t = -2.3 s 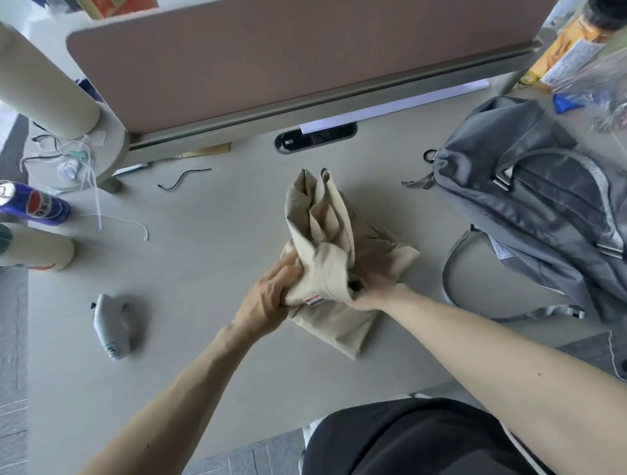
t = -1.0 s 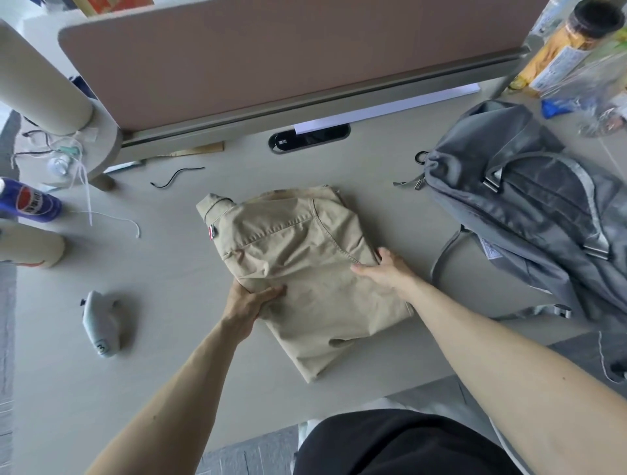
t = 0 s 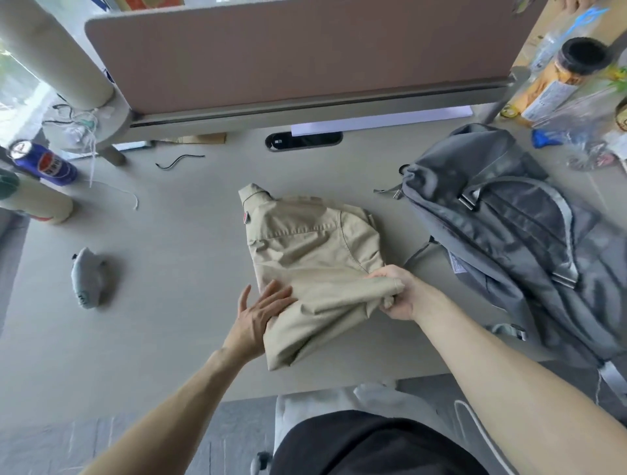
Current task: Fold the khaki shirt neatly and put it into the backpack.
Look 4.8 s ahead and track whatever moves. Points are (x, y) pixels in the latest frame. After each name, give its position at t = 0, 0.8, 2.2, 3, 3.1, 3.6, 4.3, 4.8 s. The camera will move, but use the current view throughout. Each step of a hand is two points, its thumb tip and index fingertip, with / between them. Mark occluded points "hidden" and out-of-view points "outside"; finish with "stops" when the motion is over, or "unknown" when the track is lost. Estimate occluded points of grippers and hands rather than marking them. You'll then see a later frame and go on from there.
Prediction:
khaki shirt: (313, 274) (303, 246) (298, 253) (402, 264) (460, 281) outside outside outside
left hand: (289, 321)/(295, 295) (257, 238)/(253, 264) (276, 243)/(236, 229) (386, 310)/(385, 269) (447, 356)/(446, 307) outside outside outside
right hand: (371, 286)/(374, 286) (344, 228)/(357, 245) (316, 248)/(347, 220) (435, 291)/(415, 284) (504, 321)/(483, 297) outside outside outside

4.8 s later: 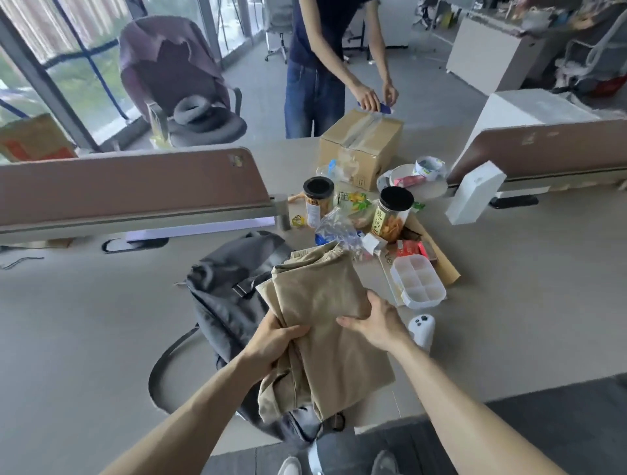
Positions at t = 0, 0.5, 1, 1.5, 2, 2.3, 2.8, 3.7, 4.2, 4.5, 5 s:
khaki shirt: (321, 331) (227, 371) (183, 390) (191, 359) (271, 328) (273, 332) (251, 323) (274, 318) (254, 321) (268, 320) (267, 310)
gray backpack: (235, 309) (235, 309) (283, 317) (282, 311) (297, 305) (292, 317) (286, 314) (249, 319) (248, 315) stops
left hand: (309, 331)/(303, 312) (214, 376)/(202, 355) (170, 392)/(156, 377) (169, 356)/(159, 341) (261, 332)/(252, 319) (230, 341)/(221, 339) (239, 348)/(237, 364) (168, 345)/(167, 350) (231, 315)/(226, 296) (275, 349)/(271, 326) (275, 343)/(270, 317)
right hand: (337, 320)/(359, 295) (337, 310)/(339, 310) (247, 346)/(263, 319) (268, 319)/(278, 320) (303, 269)/(315, 271) (305, 279)/(317, 285) (244, 372)/(233, 342) (272, 320)/(281, 310) (265, 322)/(261, 307) (285, 328)/(283, 309) (280, 325)/(278, 307)

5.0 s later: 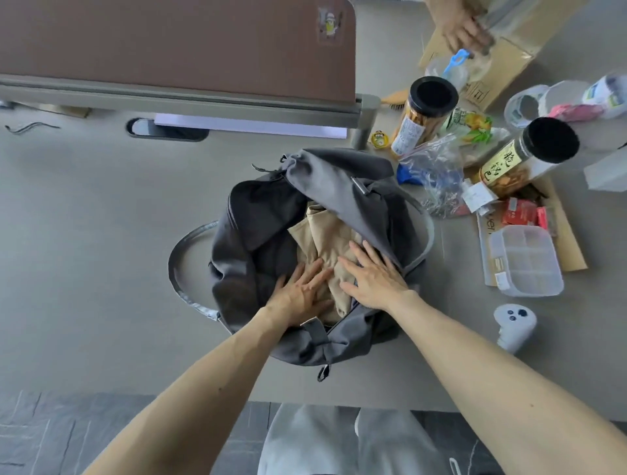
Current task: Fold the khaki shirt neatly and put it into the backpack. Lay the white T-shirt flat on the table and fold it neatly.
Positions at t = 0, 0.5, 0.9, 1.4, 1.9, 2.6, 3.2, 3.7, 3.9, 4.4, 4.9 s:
left hand: (332, 300)/(328, 265) (336, 289)/(335, 282) outside outside unknown
right hand: (341, 281)/(339, 255) (372, 307)/(370, 312) outside unknown

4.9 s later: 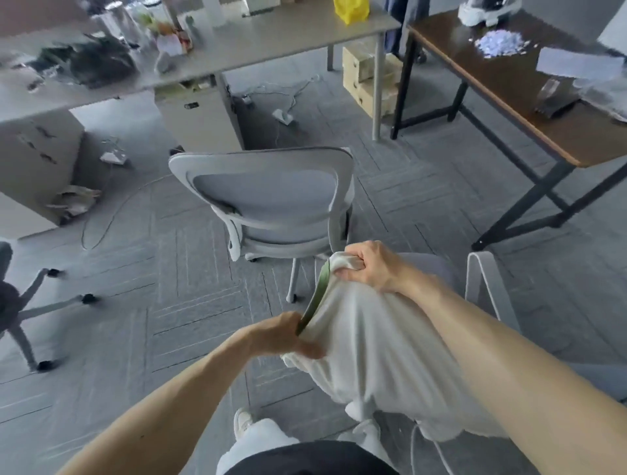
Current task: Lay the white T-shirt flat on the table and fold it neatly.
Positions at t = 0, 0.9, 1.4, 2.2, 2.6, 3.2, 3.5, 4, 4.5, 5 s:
white T-shirt with green trim: (382, 348) outside outside outside outside outside outside outside outside outside
left hand: (326, 356)/(315, 342) outside outside outside outside outside outside outside outside outside
right hand: (335, 273)/(363, 268) outside outside outside outside outside outside outside outside outside

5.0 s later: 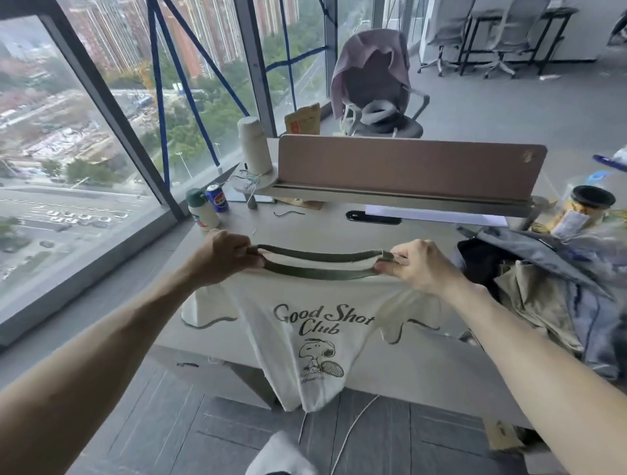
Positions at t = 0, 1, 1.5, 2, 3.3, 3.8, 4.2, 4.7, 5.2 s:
white T-shirt with green trim: (313, 328) (314, 288) (312, 295) (323, 286) (330, 292) (324, 295) (317, 297) (317, 304) (316, 308)
left hand: (265, 262)/(239, 263) (287, 221)/(283, 223) (303, 237)/(305, 232) (347, 281)/(353, 264) (379, 279)/(375, 260) (316, 295)/(308, 281) (284, 348)/(280, 355) (255, 335)/(254, 343) (257, 340)/(255, 348)
right hand: (372, 264)/(407, 273) (377, 225)/(380, 233) (376, 267)/(384, 266) (421, 267)/(424, 266) (416, 302)/(427, 306) (362, 338)/(359, 341) (329, 342)/(338, 351) (337, 340)/(335, 338) (341, 339)/(343, 346)

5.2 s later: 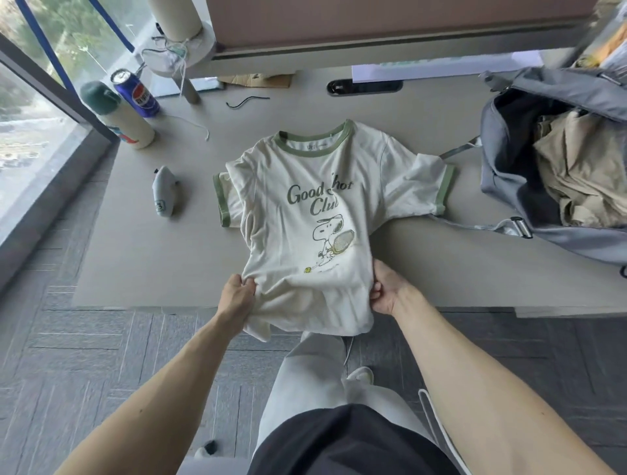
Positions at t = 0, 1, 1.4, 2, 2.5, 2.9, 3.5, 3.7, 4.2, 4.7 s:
white T-shirt with green trim: (315, 225) (327, 230) (330, 238) (330, 243) (326, 231) (322, 231) (311, 218) (314, 217) (321, 221) (312, 203)
left hand: (250, 277)/(251, 286) (235, 289)/(235, 300) (264, 308)/(263, 313) (258, 321)/(243, 322) (237, 250)/(226, 268) (230, 198)/(222, 178) (189, 183)/(190, 178) (201, 181)/(203, 162) (296, 178)/(278, 150) (288, 155)/(268, 129)
right hand: (355, 259)/(362, 269) (420, 298)/(451, 306) (428, 307)/(441, 309) (449, 315)/(455, 317) (389, 252)/(386, 247) (327, 213)/(332, 188) (316, 208)/(329, 168) (320, 202)/(331, 165) (340, 181)/(362, 145) (364, 142)/(380, 117)

